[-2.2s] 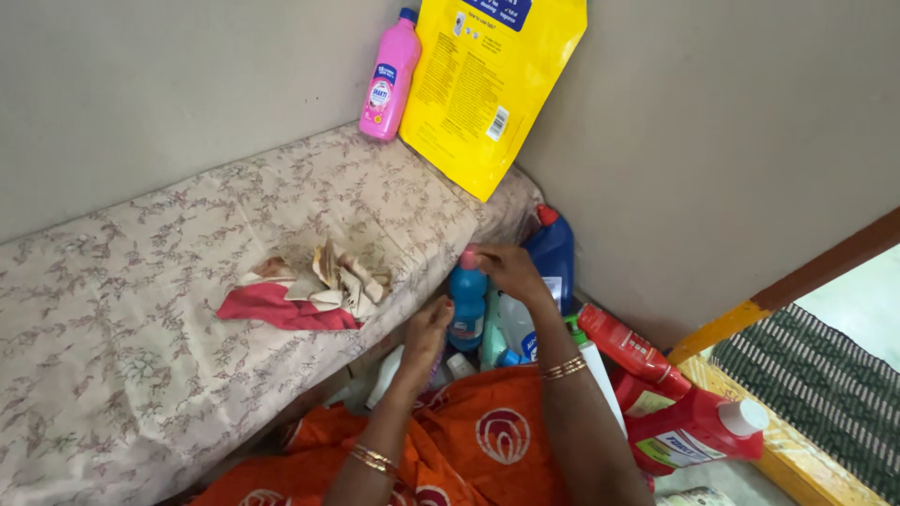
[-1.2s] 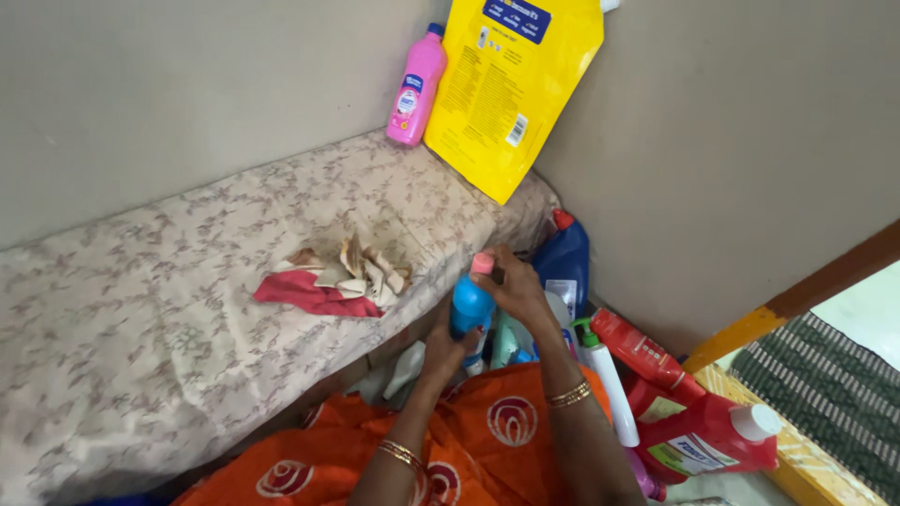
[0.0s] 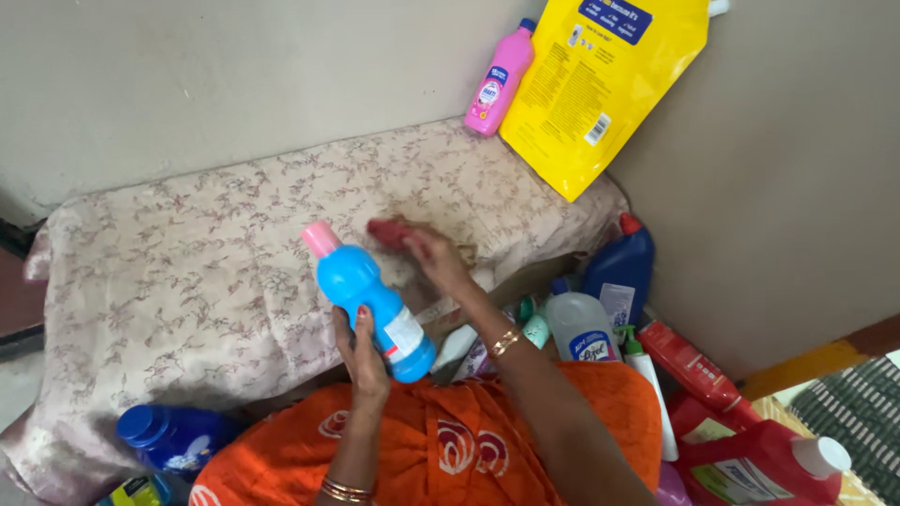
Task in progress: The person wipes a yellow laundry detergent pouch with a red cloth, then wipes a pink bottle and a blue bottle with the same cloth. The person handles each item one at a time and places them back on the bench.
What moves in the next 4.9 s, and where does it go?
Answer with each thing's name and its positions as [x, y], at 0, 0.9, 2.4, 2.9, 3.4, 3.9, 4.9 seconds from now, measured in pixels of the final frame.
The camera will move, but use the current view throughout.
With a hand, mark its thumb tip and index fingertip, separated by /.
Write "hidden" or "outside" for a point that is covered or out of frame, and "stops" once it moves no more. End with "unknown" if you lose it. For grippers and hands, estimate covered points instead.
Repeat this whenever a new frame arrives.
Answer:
light blue bottle with pink cap: [368, 301] [349, 281] [344, 279] [352, 285] [356, 281] [384, 288] [380, 285]
red and cream cloth: [401, 236] [407, 298] [392, 316] [420, 323] [397, 316] [438, 321] [433, 319]
left hand: [361, 309]/[353, 289] [348, 294]/[335, 284] [355, 307]/[337, 290] [343, 316]/[336, 290] [357, 316]/[344, 293] [374, 311]/[360, 286] [355, 313]/[359, 285]
right hand: [406, 243]/[402, 227] [416, 310]/[409, 287] [390, 346]/[382, 320] [423, 311]/[406, 299] [393, 344]/[393, 320] [432, 298]/[424, 293] [432, 303]/[417, 294]

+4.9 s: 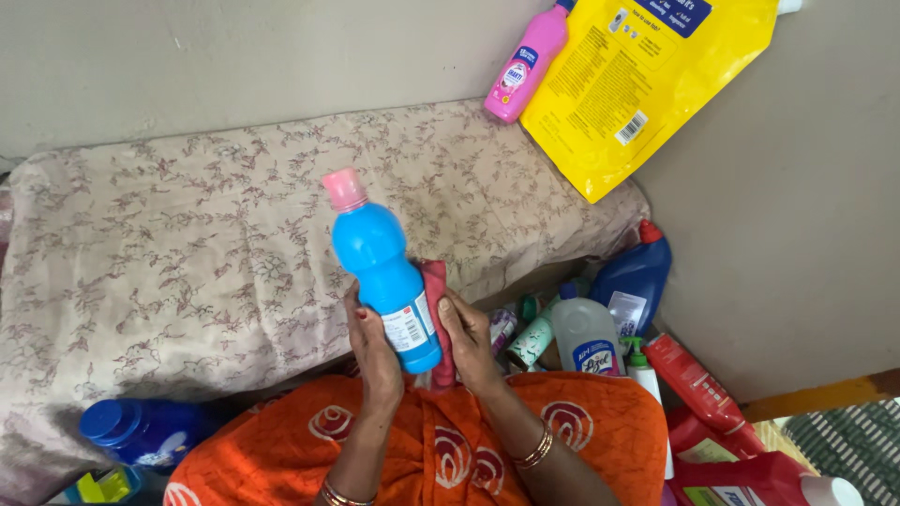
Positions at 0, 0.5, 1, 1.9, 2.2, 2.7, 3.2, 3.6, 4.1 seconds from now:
light blue bottle with pink cap: [385, 278] [367, 269] [386, 274] [373, 273] [330, 278] [341, 296] [387, 276] [417, 291] [396, 275]
red and cream cloth: [437, 315] [392, 312] [437, 312] [430, 315] [430, 318] [428, 344] [450, 308] [455, 313] [415, 298]
left hand: [358, 308]/[362, 276] [375, 310]/[353, 276] [361, 310]/[369, 275] [360, 307]/[366, 274] [350, 314]/[337, 281] [388, 322]/[334, 295] [403, 312]/[359, 281] [428, 331]/[389, 288] [412, 329]/[376, 282]
right hand: [441, 303]/[424, 290] [397, 345]/[389, 317] [442, 300]/[423, 282] [437, 305]/[422, 285] [450, 297]/[427, 287] [426, 312]/[416, 304] [438, 327]/[455, 276] [456, 282]/[434, 279] [414, 334]/[431, 284]

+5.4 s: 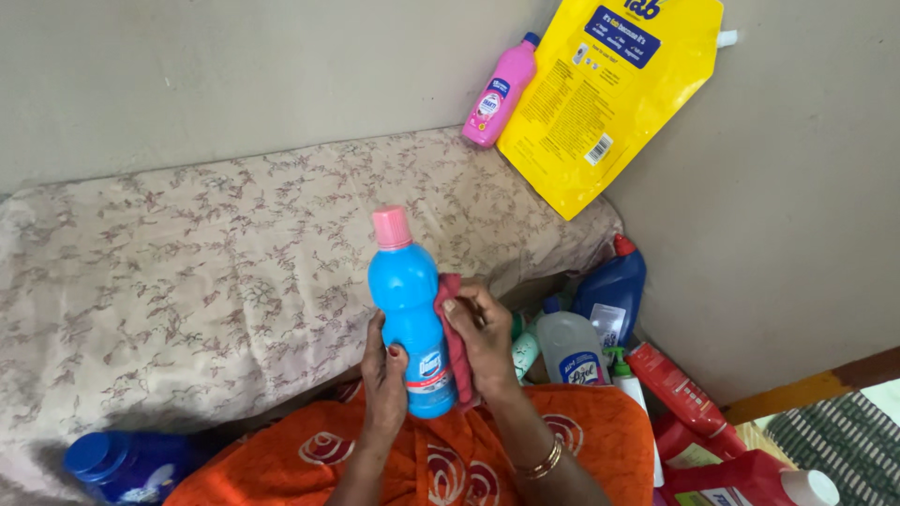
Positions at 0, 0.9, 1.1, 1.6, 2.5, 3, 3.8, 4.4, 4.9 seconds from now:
light blue bottle with pink cap: [412, 319] [420, 322] [420, 322] [408, 316] [408, 305] [423, 324] [419, 328] [408, 327] [432, 335]
red and cream cloth: [453, 330] [458, 335] [457, 336] [440, 339] [426, 320] [457, 338] [459, 339] [446, 348] [468, 342]
left hand: [395, 343]/[387, 306] [403, 344]/[398, 311] [400, 338]/[399, 309] [403, 345]/[391, 308] [410, 339]/[386, 308] [400, 335]/[396, 309] [408, 339]/[410, 316] [415, 348]/[396, 305] [443, 357]/[425, 323]
right hand: [447, 305]/[446, 298] [453, 310]/[454, 302] [453, 307]/[453, 300] [434, 330]/[443, 315] [422, 338]/[424, 322] [456, 314]/[456, 304] [455, 315]/[454, 304] [442, 336]/[451, 321] [480, 318]/[476, 293]

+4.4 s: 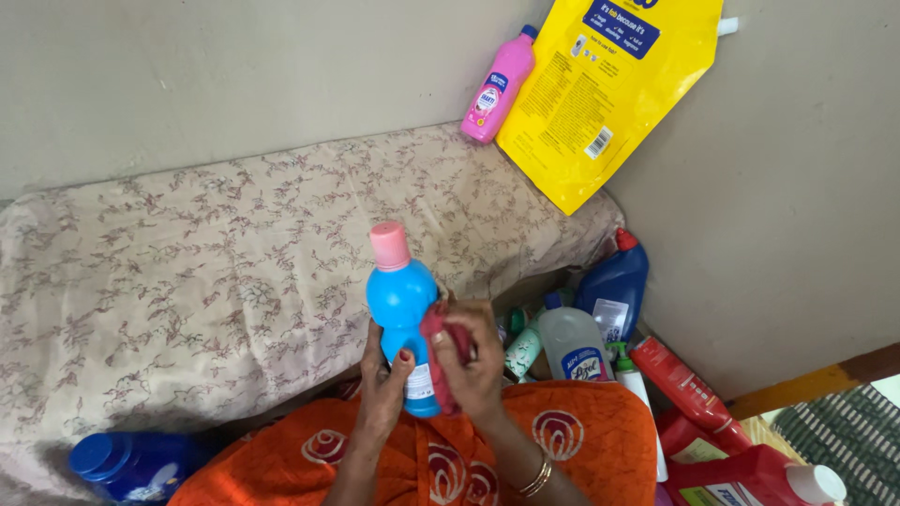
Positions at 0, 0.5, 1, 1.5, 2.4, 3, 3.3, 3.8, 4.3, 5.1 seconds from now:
light blue bottle with pink cap: [404, 323] [427, 331] [439, 339] [425, 340] [414, 345] [438, 355] [411, 345] [440, 360] [430, 359] [426, 359]
red and cream cloth: [440, 344] [462, 338] [474, 337] [450, 312] [452, 328] [468, 331] [433, 322] [471, 330] [451, 330] [442, 326]
left hand: [411, 344]/[392, 301] [438, 353]/[421, 319] [454, 363]/[428, 327] [449, 355]/[419, 322] [442, 362]/[409, 317] [436, 364]/[427, 323] [428, 352]/[413, 319] [432, 356]/[439, 338] [422, 359]/[416, 327] [415, 355]/[415, 326]
right hand: [436, 332]/[445, 317] [474, 314]/[470, 289] [483, 324]/[476, 300] [446, 339]/[438, 315] [442, 345]/[443, 326] [471, 328]/[464, 306] [430, 359]/[420, 333] [472, 326]/[463, 304] [452, 340]/[447, 316] [435, 348]/[428, 327]

